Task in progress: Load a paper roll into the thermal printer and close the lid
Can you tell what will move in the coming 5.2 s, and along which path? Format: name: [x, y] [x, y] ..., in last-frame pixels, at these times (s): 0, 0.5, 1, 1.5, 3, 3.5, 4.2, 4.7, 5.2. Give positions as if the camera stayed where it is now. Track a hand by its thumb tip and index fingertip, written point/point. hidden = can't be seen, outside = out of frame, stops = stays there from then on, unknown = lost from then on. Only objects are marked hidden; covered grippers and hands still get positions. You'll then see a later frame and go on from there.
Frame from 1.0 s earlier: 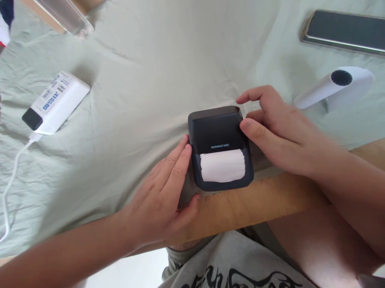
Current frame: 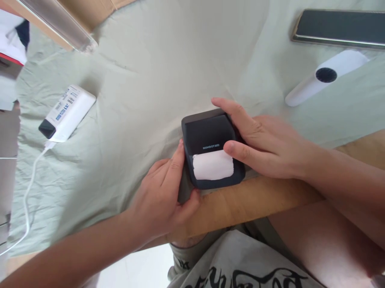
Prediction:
dark thermal printer with hinged lid: [212, 149] [213, 149] [214, 149] [212, 148] [212, 148] [211, 148] [213, 138] [214, 138] [214, 141]
thick white paper roll with small core: [213, 165] [213, 165] [213, 165] [213, 165] [213, 165] [213, 165] [211, 145] [217, 143] hidden
left hand: [190, 182]/[191, 132] [188, 180]/[192, 139] [181, 172]/[194, 141] [179, 172]/[193, 134] [173, 165]/[191, 144] [182, 173]/[190, 146] [182, 173]/[192, 144] [182, 175]/[193, 142] [180, 172]/[191, 141]
right hand: [214, 144]/[204, 104] [216, 144]/[206, 104] [222, 142]/[208, 105] [223, 150]/[206, 105] unknown

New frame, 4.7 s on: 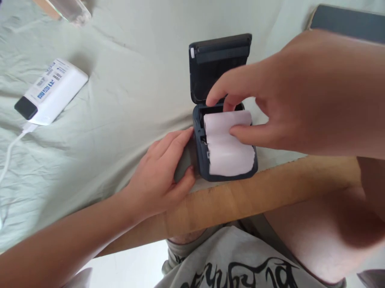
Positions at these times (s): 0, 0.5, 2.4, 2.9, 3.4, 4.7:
dark thermal printer with hinged lid: [224, 128] [224, 132] [221, 130] [224, 137] [224, 135] [225, 140]
thick white paper roll with small core: [228, 132] hidden [279, 104] stops
thin white paper roll with wide black core: hidden hidden hidden [227, 120] [222, 124] [229, 158]
left hand: [186, 166]/[202, 131] [184, 163]/[199, 130] [184, 161]/[199, 128] [185, 165]/[202, 129] [186, 164]/[201, 128] [184, 170]/[214, 146]

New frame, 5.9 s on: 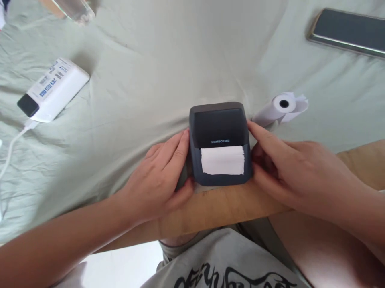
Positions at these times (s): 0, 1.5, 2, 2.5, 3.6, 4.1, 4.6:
dark thermal printer with hinged lid: [220, 144] [221, 144] [221, 140] [220, 136] stops
thin white paper roll with wide black core: [223, 160] [223, 160] [223, 160] [220, 138] hidden hidden hidden
left hand: [185, 172]/[197, 126] [190, 187]/[200, 128] [187, 178]/[197, 134] [189, 178]/[199, 136] [188, 176]/[196, 138] [186, 175]/[198, 126] [187, 176]/[201, 130]
right hand: [249, 158]/[235, 126] [251, 162]/[231, 121] [251, 146]/[230, 121] [229, 123]/[217, 123] unknown

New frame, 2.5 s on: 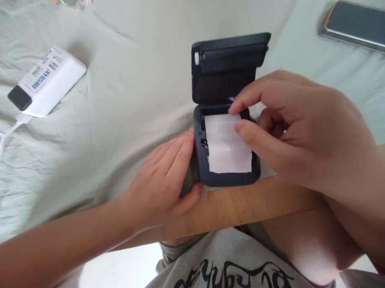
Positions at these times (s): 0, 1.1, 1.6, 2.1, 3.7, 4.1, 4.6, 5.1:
dark thermal printer with hinged lid: [227, 134] [228, 136] [227, 134] [227, 133] [229, 136] [228, 136] [228, 133] [227, 143]
thick white paper roll with small core: [288, 108] [288, 108] [288, 108] [288, 108] [263, 109] [229, 124] [230, 146] [229, 165]
thin white paper roll with wide black core: [226, 136] hidden hidden hidden hidden [358, 76] stops
left hand: [193, 178]/[205, 133] [192, 176]/[201, 136] [190, 175]/[205, 124] [191, 175]/[207, 127] [191, 176]/[208, 133] [192, 175]/[204, 135] [187, 176]/[220, 164] [185, 174]/[218, 169]

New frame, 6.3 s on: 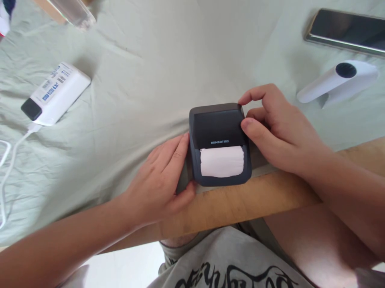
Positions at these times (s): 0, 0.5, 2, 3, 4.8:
thick white paper roll with small core: [222, 161] [222, 161] [217, 139] hidden hidden
thin white paper roll with wide black core: [330, 82] [330, 82] [330, 82] hidden [248, 123]
left hand: [186, 176]/[197, 133] [185, 173]/[201, 128] [184, 165]/[197, 130] stops
right hand: [232, 122]/[232, 110] [228, 141]/[216, 101] [218, 125]/[222, 127] unknown

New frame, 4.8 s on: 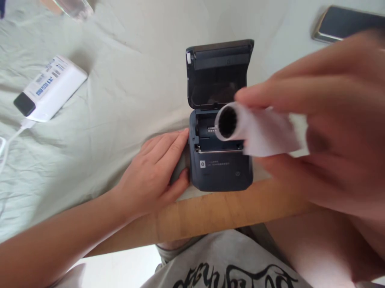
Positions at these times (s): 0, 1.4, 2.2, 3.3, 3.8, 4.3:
thin white paper roll with wide black core: [256, 128] [225, 162] stops
left hand: [183, 165]/[197, 132] [183, 169]/[212, 165] [184, 165]/[201, 139] [184, 190]/[194, 130] [190, 191]/[196, 132] [191, 184]/[196, 135]

